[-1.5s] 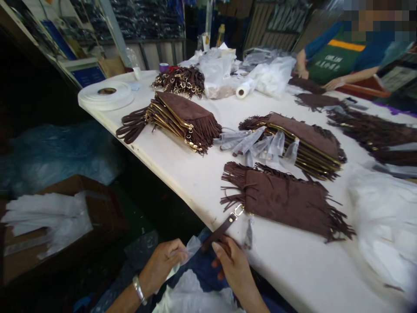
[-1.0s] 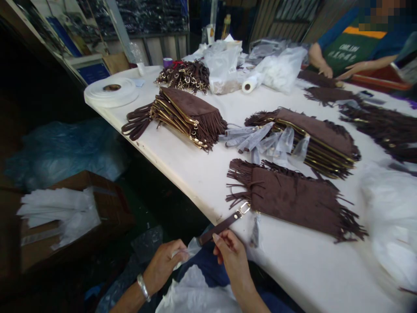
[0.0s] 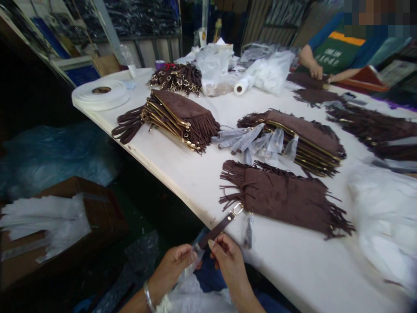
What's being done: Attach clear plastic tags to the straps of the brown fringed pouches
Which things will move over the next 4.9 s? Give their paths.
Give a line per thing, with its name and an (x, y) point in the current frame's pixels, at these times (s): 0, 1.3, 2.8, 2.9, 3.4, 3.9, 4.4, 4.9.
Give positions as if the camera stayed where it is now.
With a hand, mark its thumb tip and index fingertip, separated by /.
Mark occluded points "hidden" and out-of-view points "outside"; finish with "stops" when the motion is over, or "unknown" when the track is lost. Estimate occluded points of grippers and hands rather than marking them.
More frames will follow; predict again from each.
brown fringed pouch with strap: (285, 197) (279, 202) (294, 202) (294, 202) (298, 203) (298, 206) (291, 205) (288, 206)
clear plastic sleeve: (192, 261) (187, 269) (213, 255) (215, 254) (225, 262) (224, 269) (222, 272) (220, 269)
left hand: (197, 253)/(200, 263) (209, 249)/(206, 259) (227, 225)/(228, 239) (229, 224)/(230, 239) (235, 223)/(236, 239) (235, 225)/(238, 237) (237, 241)/(238, 243) (236, 237)/(235, 243)
right hand: (210, 240)/(213, 248) (240, 233)/(227, 221) (246, 237)/(232, 222) (247, 237)/(233, 223) (251, 242)/(237, 227) (250, 246)/(236, 233) (243, 242)/(230, 230) (249, 255)/(240, 250)

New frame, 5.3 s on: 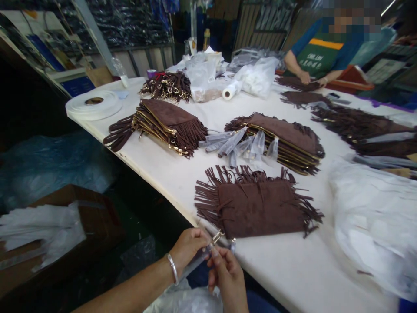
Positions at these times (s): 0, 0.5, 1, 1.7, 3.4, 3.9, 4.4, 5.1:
brown fringed pouch with strap: (259, 207) (258, 206) (257, 207) (256, 207) hidden hidden (250, 211) (253, 212)
clear plastic sleeve: (196, 263) (207, 253) (198, 266) (194, 265) hidden hidden (208, 263) (184, 272)
left hand: (211, 242)/(208, 245) (212, 243)/(212, 254) (212, 244)/(212, 250) (212, 248)/(209, 245) unknown

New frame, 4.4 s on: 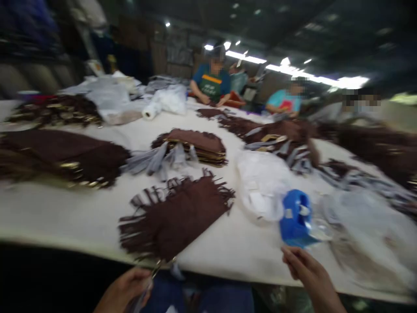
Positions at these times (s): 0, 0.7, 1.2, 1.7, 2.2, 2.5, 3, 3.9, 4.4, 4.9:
clear plastic sleeve: (141, 300) outside outside outside outside (129, 312) outside outside (136, 312) (139, 304)
left hand: (160, 275)/(153, 278) (141, 288)/(141, 282) (138, 295)/(141, 287) (141, 288)/(142, 290) (141, 284)/(143, 290) (142, 286)/(144, 291) (142, 287)/(143, 295) (146, 292)/(145, 296) (140, 294)/(148, 290) (137, 298)/(145, 287)
right hand: (281, 252)/(281, 258) (148, 287)/(137, 297) (146, 285)/(138, 295) (150, 285)/(144, 273) (153, 285)/(144, 276) (153, 287)/(145, 278) (154, 288)/(143, 284) (155, 293)/(149, 291) (148, 282)/(146, 298) (148, 285)/(149, 285)

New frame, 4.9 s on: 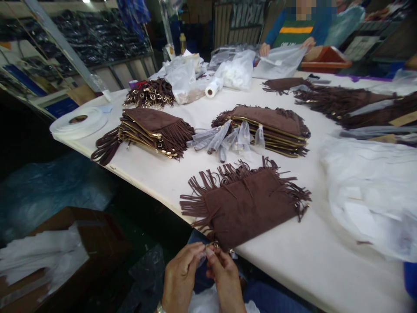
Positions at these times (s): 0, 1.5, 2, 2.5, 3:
brown fringed pouch with strap: (246, 205) (245, 206) (247, 209) (243, 217) (243, 216)
clear plastic sleeve: (201, 260) (193, 272) (184, 277) (169, 287) (179, 293)
left hand: (200, 254)/(206, 249) (203, 258)/(204, 261) (204, 259)/(206, 270) (210, 264)/(204, 272) (202, 256)/(209, 282)
right hand: (209, 250)/(207, 248) (208, 253)/(207, 251) (206, 256)/(206, 256) (203, 261)/(207, 256) (209, 257)/(209, 261)

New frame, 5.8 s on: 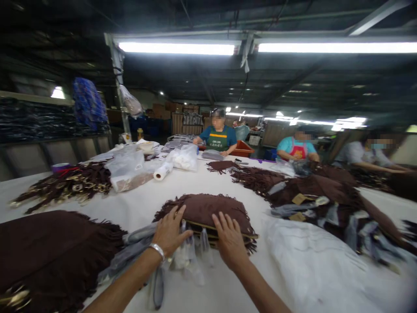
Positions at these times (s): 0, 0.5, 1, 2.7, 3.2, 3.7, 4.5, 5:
brown fringed pouch with strap: (207, 210) (191, 207) (194, 211) (230, 190) stops
stack of brown pouches with bare straps: (52, 259) (52, 259) (52, 259) (54, 263) (63, 256) (77, 282) outside outside
right hand: (219, 234)/(211, 215) (218, 236)/(216, 220) (220, 245)/(218, 223) (119, 267)/(129, 263) unknown

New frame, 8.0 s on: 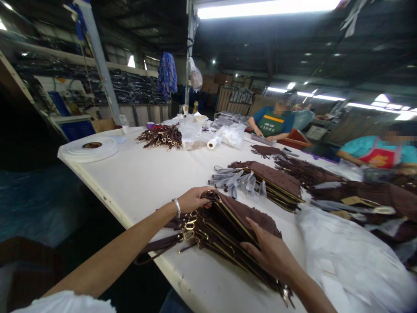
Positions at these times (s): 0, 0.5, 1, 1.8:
left hand: (213, 201)/(220, 195) (209, 222)/(213, 194) (202, 225)/(209, 199) (205, 224)/(214, 201)
right hand: (248, 242)/(247, 217) (235, 223)/(229, 206) (235, 230)/(228, 214) (254, 248)/(239, 222)

